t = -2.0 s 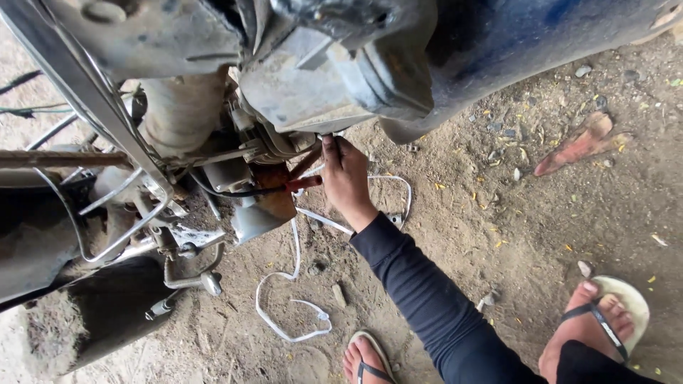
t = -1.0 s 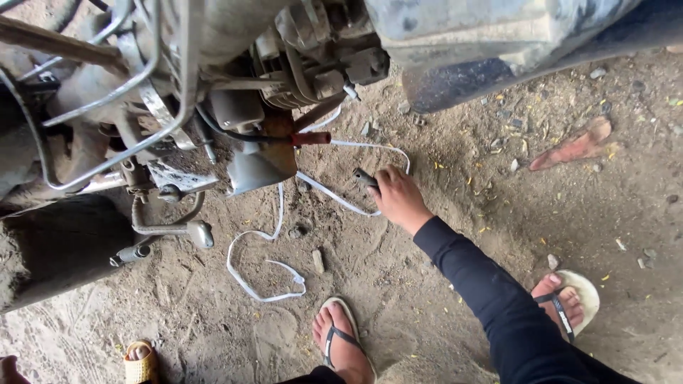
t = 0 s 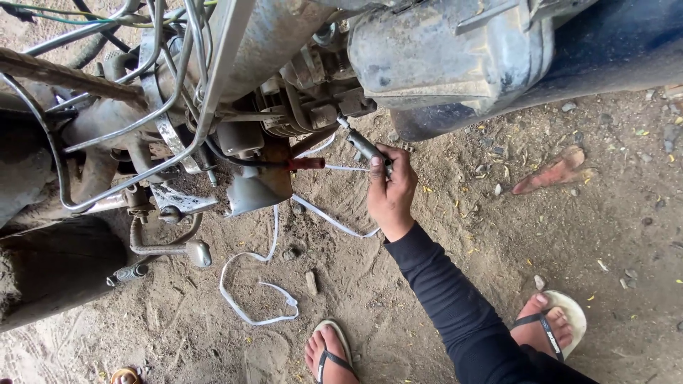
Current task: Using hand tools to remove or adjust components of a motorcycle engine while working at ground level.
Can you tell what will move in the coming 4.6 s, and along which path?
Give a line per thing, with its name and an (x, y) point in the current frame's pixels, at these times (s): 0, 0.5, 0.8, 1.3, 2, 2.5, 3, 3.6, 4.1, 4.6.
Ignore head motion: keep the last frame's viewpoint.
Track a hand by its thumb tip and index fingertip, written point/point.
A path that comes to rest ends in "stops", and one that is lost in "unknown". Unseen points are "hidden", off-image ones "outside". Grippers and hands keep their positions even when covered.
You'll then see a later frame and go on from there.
metal tubular spark plug socket: (366, 147) (361, 132) (360, 137) (355, 131) (362, 134) (357, 135) (352, 139) (347, 135) stops
right hand: (380, 160)/(380, 152) (371, 147)/(373, 136) (361, 150)/(370, 142) (365, 135)/(359, 144) (363, 145)/(370, 140) (364, 147)/(370, 140) (356, 149)/(369, 140) (363, 137)/(358, 159) (369, 120)/(343, 145) (366, 128)/(350, 143)

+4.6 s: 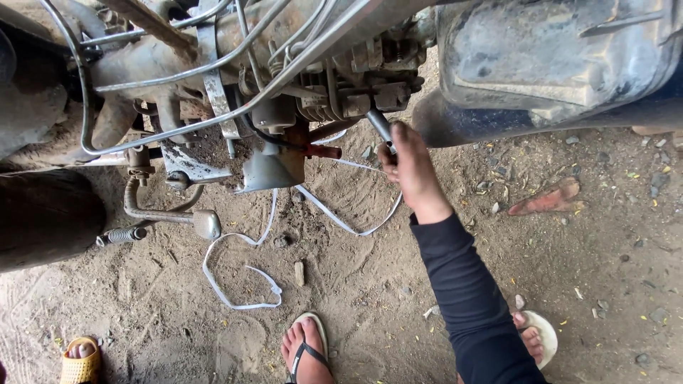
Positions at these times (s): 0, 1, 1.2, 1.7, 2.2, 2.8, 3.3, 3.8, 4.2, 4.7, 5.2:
left hand: (308, 371)/(300, 360) (311, 333)/(304, 323) (305, 325)/(301, 324) (308, 326)/(300, 322) (311, 333)/(304, 323) (307, 321)/(303, 323) (314, 328)/(304, 318) (310, 327)/(303, 322) (312, 333)/(303, 323) stops
right hand: (396, 123)/(373, 136) (389, 131)/(381, 141) (390, 137)/(387, 128) (386, 137)/(395, 134) (398, 123)/(377, 143) (392, 130)/(391, 141) (402, 119)/(369, 134) (375, 139)/(395, 123) (384, 133)/(385, 137) (398, 123)/(375, 145) (396, 123)/(370, 141)

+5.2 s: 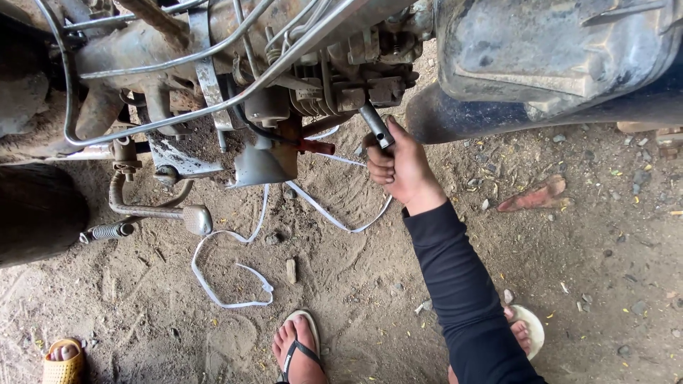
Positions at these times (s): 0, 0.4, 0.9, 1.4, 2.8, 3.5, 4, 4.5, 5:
metal tubular spark plug socket: (376, 126) (377, 123) (376, 122) (376, 119) (379, 125) (378, 123) (368, 114) (373, 125) (371, 127)
black-handled screwdriver: hidden hidden hidden hidden hidden (290, 177) (362, 139) (399, 122) (399, 112)
left hand: (303, 331)/(295, 321) (304, 327)/(296, 321) (303, 329)/(296, 320) (305, 331)/(297, 319) (213, 351)/(211, 342) (329, 164)/(342, 148) (379, 137)/(376, 137) (381, 192)/(369, 181) (366, 146)/(378, 158)
right hand: (390, 120)/(364, 138) (389, 117)/(365, 131) (386, 121)/(373, 140) (377, 122)/(376, 135) (396, 137)/(384, 128) (400, 140)/(387, 124) (387, 152)/(381, 146) (378, 143)/(378, 121) (407, 135)/(416, 96)

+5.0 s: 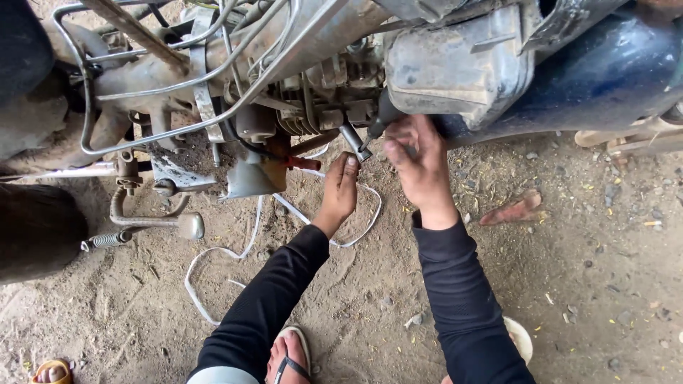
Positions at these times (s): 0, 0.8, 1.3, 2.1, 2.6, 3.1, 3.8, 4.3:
black-handled screwdriver: (378, 126) (385, 125) (392, 146) (381, 135) (348, 78) (364, 112) (424, 209) (380, 203)
left hand: (351, 158)/(362, 170) (351, 159)/(354, 175) (356, 142)/(359, 138) (360, 146)/(364, 139) (361, 153)/(364, 140) (362, 145)/(367, 143) (358, 142)/(364, 141) (357, 140)/(363, 137)
right hand: (381, 142)/(390, 111) (416, 100)/(427, 88) (410, 145)/(430, 123) (364, 139)/(407, 130) (329, 82)/(363, 57) (338, 110)/(371, 89) (439, 211)/(431, 205) (388, 218)/(383, 214)

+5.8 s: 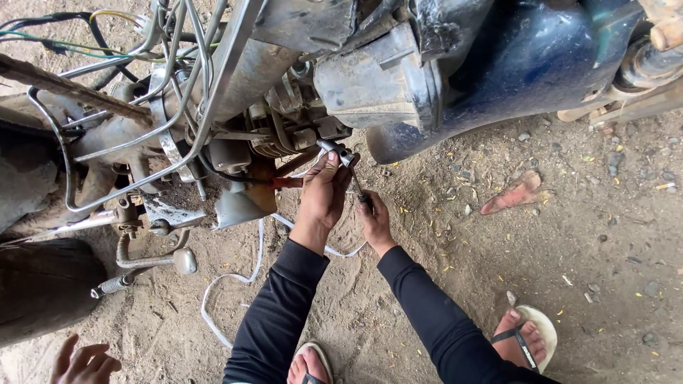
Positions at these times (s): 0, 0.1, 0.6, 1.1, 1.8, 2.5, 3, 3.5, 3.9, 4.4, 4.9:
black-handled screwdriver: (363, 195) (362, 195) (359, 196) (353, 190) (337, 171) (332, 178) (331, 179) (326, 182) (325, 181) (324, 176) (324, 173)
left hand: (332, 155)/(339, 149) (332, 155)/(339, 149) (334, 153)/(341, 149) (337, 153)/(343, 149) (339, 178)/(329, 157) (334, 181)/(335, 194) (333, 190)/(325, 210) (326, 193)/(321, 210) (325, 200)/(322, 208) (314, 195)/(300, 192) (321, 183)/(296, 175)
right hand: (362, 203)/(357, 195) (360, 204)/(356, 197) (353, 195)/(357, 194) (347, 190)/(347, 185) (337, 174)/(323, 160) (348, 138)/(352, 153) (353, 137)/(355, 160) (357, 135)/(357, 162) (362, 132)/(358, 158) (358, 132)/(356, 153) (359, 134)/(351, 155)

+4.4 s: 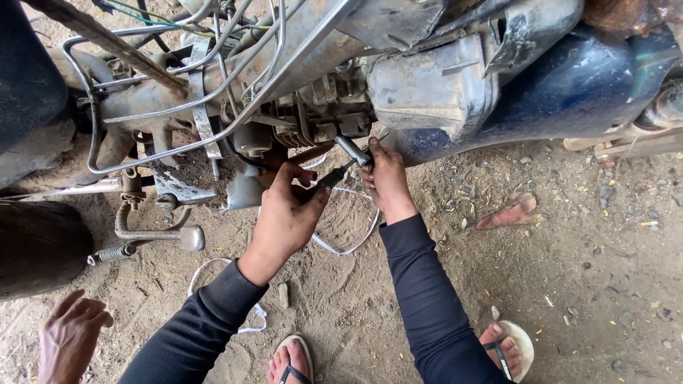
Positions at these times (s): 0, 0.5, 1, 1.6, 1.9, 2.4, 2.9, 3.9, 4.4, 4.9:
metal tubular spark plug socket: (353, 150) (355, 149) (354, 151) (347, 156) (334, 234) (333, 288) stops
black-handled screwdriver: (336, 175) (337, 172) (339, 170) (321, 207) (309, 265) (315, 308) stops
red spark plug cap on black cable: (307, 175) (307, 175) (307, 175) (307, 175) (307, 175) (297, 178) (335, 171) (335, 151) stops
left hand: (326, 192)/(312, 187) (335, 181)/(311, 170) (339, 176)/(310, 164) (318, 234)/(315, 210) (293, 290)/(301, 275) (298, 310)/(306, 292) (303, 301)/(309, 293) (107, 152)/(99, 148) (135, 87)/(88, 58) (105, 336)/(110, 330)
right hand: (373, 136)/(368, 156) (374, 138)/(363, 158) (372, 136)/(359, 163) (360, 157)/(360, 170) (342, 242)/(348, 255) (304, 186)/(304, 177) (349, 153)/(352, 160) (353, 152)/(346, 143) (354, 155)/(351, 156) (418, 179)/(414, 172)

